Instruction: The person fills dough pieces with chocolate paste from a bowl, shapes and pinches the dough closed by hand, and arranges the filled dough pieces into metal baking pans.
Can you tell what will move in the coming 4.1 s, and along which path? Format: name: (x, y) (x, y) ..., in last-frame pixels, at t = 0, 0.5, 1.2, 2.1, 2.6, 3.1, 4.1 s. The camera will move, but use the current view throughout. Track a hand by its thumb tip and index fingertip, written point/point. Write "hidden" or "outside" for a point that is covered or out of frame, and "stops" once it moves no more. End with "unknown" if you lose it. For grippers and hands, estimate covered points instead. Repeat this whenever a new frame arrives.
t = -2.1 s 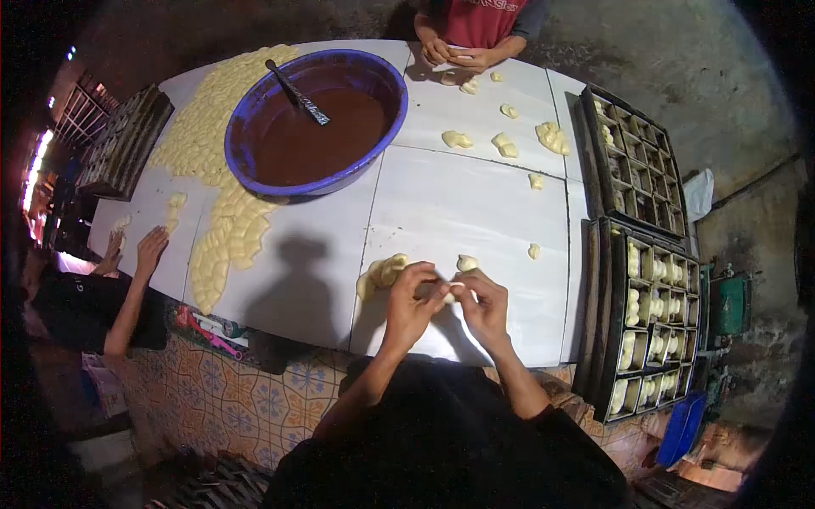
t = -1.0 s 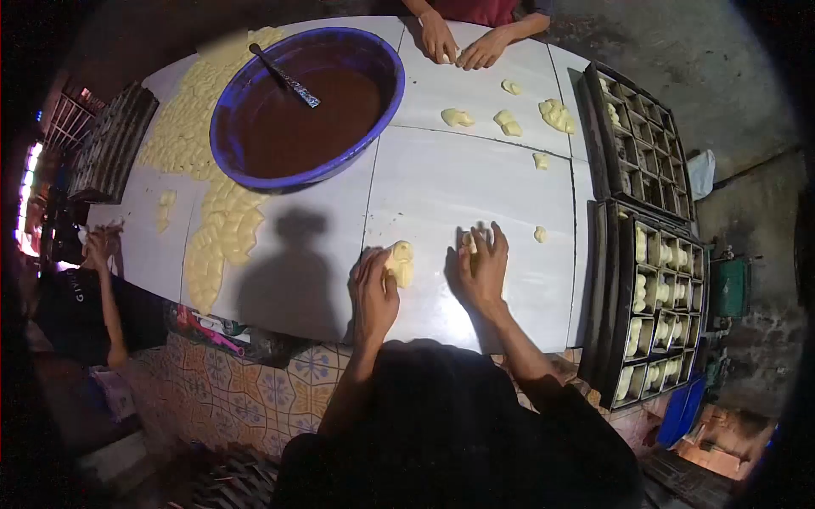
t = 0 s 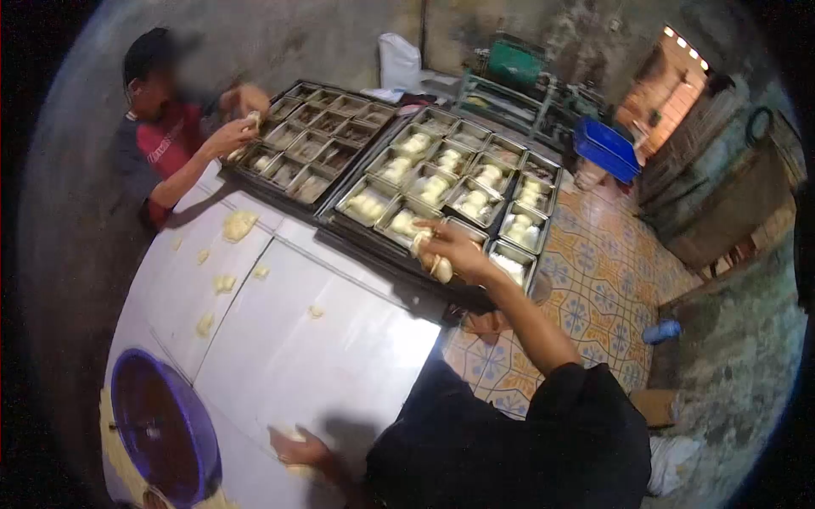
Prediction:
row of three filled dough buns: (432, 256) (537, 171) hidden hidden hidden hidden hidden
pale dough piece: (297, 450) (290, 421) (271, 453) (261, 487) (284, 493) (276, 474) (160, 433)
left hand: (292, 421)/(269, 425) (290, 402)/(270, 405) (285, 451)/(258, 453) (260, 473)/(257, 458) (277, 468)/(272, 454) (269, 459)/(261, 438) (145, 432)/(167, 415)
right hand: (422, 242)/(412, 227) (530, 152)/(532, 164) (283, 427)/(269, 424) (284, 485)/(255, 464) (317, 438)/(296, 423) (302, 457)/(285, 449) (248, 444)/(223, 402)

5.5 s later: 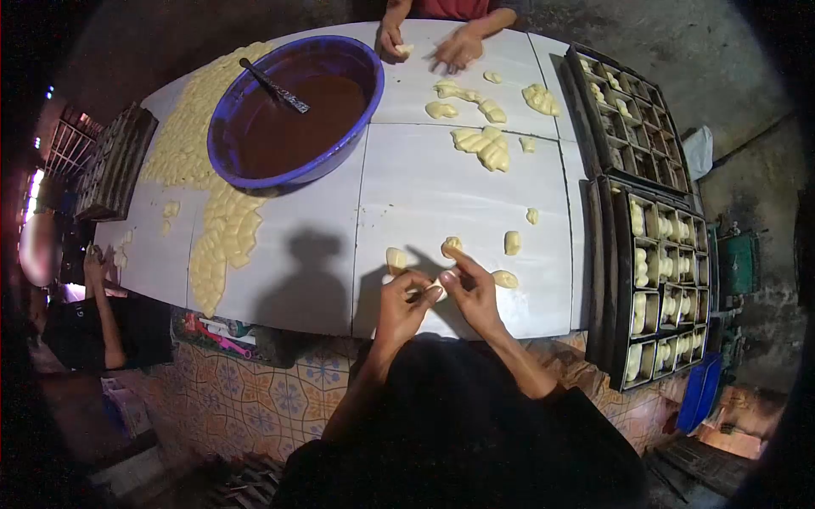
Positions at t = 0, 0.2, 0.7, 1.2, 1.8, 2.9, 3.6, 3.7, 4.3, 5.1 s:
pale dough piece: (437, 290) (433, 310) (436, 272) (429, 250) stops
pale dough piece: (451, 247) (451, 247) (447, 249) (423, 253) (341, 133) (440, 275) (437, 288) (437, 287) (438, 272) hidden
pale dough piece: (504, 279) (504, 279) (504, 279) (504, 279) (504, 279) (504, 279) (504, 279) (504, 279) (504, 279) (438, 271)
left hand: (438, 285)/(428, 277) (438, 320)/(429, 284) (431, 292)/(435, 272) (416, 257)/(420, 250) (338, 101)/(345, 130) (433, 259)/(433, 262) (435, 270)/(430, 269) (439, 276)/(430, 267) (404, 264)/(401, 255) (424, 249)/(426, 242)
right hand: (443, 274)/(442, 253) (438, 306)/(421, 280) (444, 249)/(442, 236) (414, 246)/(407, 235) (436, 219)/(435, 185) (441, 264)/(438, 251) (437, 274)/(437, 270) (438, 268)/(437, 258) (460, 251)/(450, 239) (434, 246)/(423, 233)

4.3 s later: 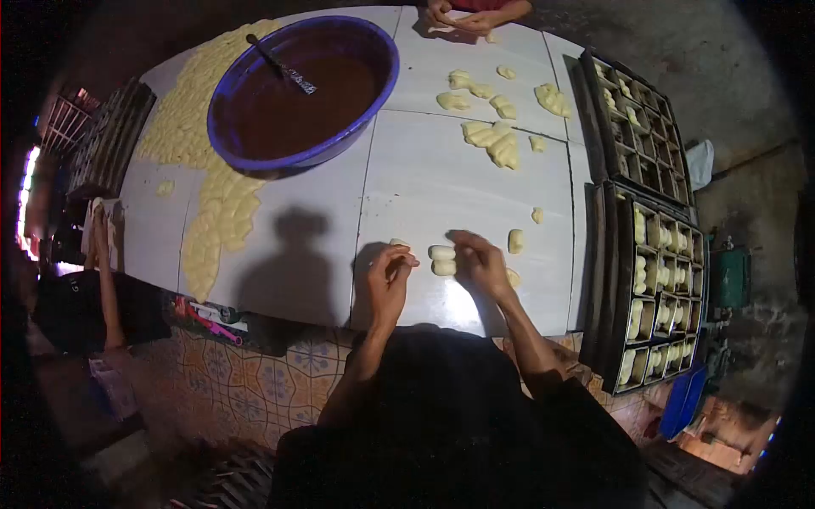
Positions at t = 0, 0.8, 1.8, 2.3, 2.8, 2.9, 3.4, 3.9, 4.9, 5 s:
pale dough piece: (442, 253) (442, 253) (442, 253) (442, 253) (442, 253) (442, 253) (430, 241) (470, 247) (705, 315) (703, 313)
pale dough piece: (443, 267) hidden hidden hidden hidden hidden (433, 255) (463, 258) (695, 320) (695, 317)
pale dough piece: (512, 276) (447, 267) (426, 186) (454, 246) (440, 295) (440, 295) (437, 269) (464, 269) hidden hidden
pale dough piece: (399, 244) (399, 244) (399, 244) (399, 244) (399, 244) (399, 244) (394, 248) (390, 252) (558, 283) (562, 286)
left hand: (410, 258)/(408, 248) (436, 245)/(437, 237) (386, 131)/(423, 155) (449, 252)/(448, 228) (443, 282)/(435, 253) (433, 281)/(423, 251) (406, 253)/(407, 238) (409, 251)/(399, 243) (561, 261)/(567, 277) (566, 264)/(571, 280)
right hand: (467, 247)/(458, 234) (449, 243)/(436, 228) (449, 196)/(435, 187) (465, 246)/(462, 227) (439, 285)/(429, 270) (436, 283)/(427, 259) (443, 243)/(435, 232) (467, 237)/(462, 231) (704, 317)/(706, 313) (699, 312)/(702, 307)

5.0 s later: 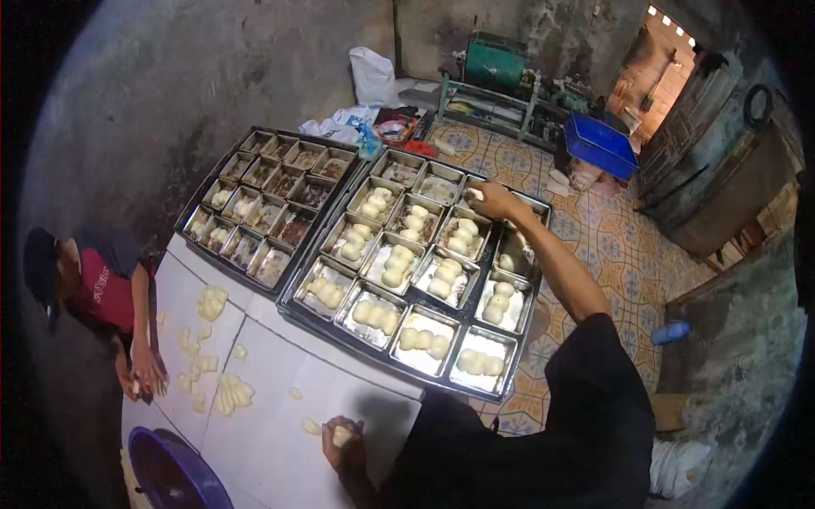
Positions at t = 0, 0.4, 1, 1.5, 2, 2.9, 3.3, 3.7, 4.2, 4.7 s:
pale dough piece: (311, 425) (311, 425) (311, 425) (311, 425) (311, 425) (311, 425) (311, 425) (308, 430) outside (217, 507)
pale dough piece: (341, 435) (346, 451) (299, 487) outside (198, 499) outside outside (302, 499) hidden hidden
left hand: (322, 423)/(341, 420) (347, 439)/(346, 435) (296, 493)/(280, 476) outside (178, 493)/(199, 494) outside outside outside outside outside/(199, 504)
right hand: (475, 191)/(472, 180) (474, 189)/(480, 183) (299, 486)/(286, 481) outside/(249, 506) (261, 508)/(248, 481) outside outside/(302, 508) (304, 447)/(289, 441) outside outside/(236, 490)

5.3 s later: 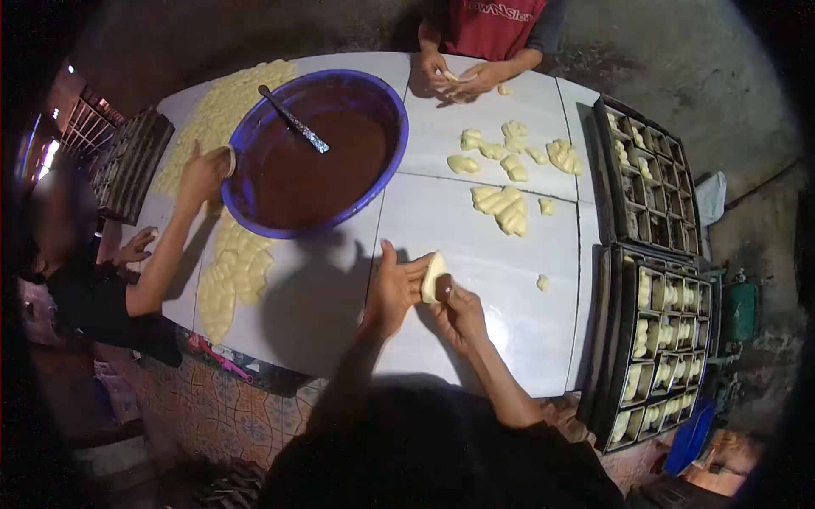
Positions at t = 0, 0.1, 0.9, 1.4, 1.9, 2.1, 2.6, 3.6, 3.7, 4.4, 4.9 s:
pale dough piece: (434, 277) (435, 286) (464, 372) (467, 335) (471, 338) (471, 338) (471, 338) hidden hidden hidden hidden
pale dough piece: hidden hidden hidden hidden (516, 225) (515, 224) (490, 322) (435, 339) (440, 345) (356, 188) (424, 301)
pale dough piece: hidden hidden hidden hidden hidden hidden (504, 318) (531, 311) stops
left hand: (384, 238)/(431, 248) (415, 271)/(433, 266) (460, 356)/(455, 339) (446, 329)/(446, 330) (438, 323)/(440, 316) (434, 323)/(436, 318) (495, 353)/(483, 299) (437, 340)/(432, 325) (435, 339)/(437, 334) (350, 147)/(354, 192) (426, 308)/(427, 292)
right hand: (448, 284)/(438, 271) (448, 290)/(442, 281) (465, 354)/(455, 335) (488, 313)/(483, 300) (533, 264)/(543, 247) (521, 233)/(528, 216) (497, 328)/(504, 315) (439, 328)/(429, 312) (430, 345)/(415, 323) (451, 295)/(456, 258) (436, 318)/(433, 303)

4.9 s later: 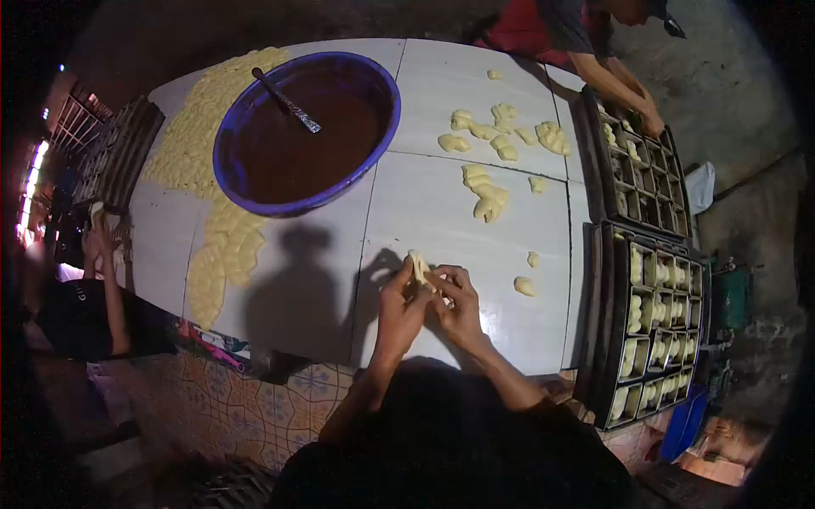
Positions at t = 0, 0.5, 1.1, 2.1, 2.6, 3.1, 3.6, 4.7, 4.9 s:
pale dough piece: hidden hidden hidden (458, 299) (682, 320) (710, 319) hidden hidden hidden
pale dough piece: (462, 296) (462, 296) (462, 296) (462, 287) (690, 319) (713, 313) hidden hidden hidden
pale dough piece: (419, 270) (445, 323) (450, 326) (456, 311) (680, 323) (712, 326) hidden hidden hidden
pale dough piece: (525, 286) (525, 286) (525, 286) (525, 286) (525, 286) (529, 292) (533, 297) (356, 171) (410, 243)
left hand: (422, 275)/(422, 261) (440, 306)/(436, 308) (448, 316)/(436, 290) (434, 296)/(433, 288) (521, 300)/(513, 279) (524, 287)/(518, 268) (562, 307)/(560, 281) (355, 133)/(349, 160) (348, 183)/(395, 204)
right hand: (431, 287)/(428, 272) (447, 313)/(442, 301) (455, 312)/(456, 291) (457, 316)/(452, 287) (678, 325)/(693, 303) (709, 315)/(719, 311) (582, 309)/(583, 291) (426, 248)/(431, 223) (424, 245)/(414, 235)

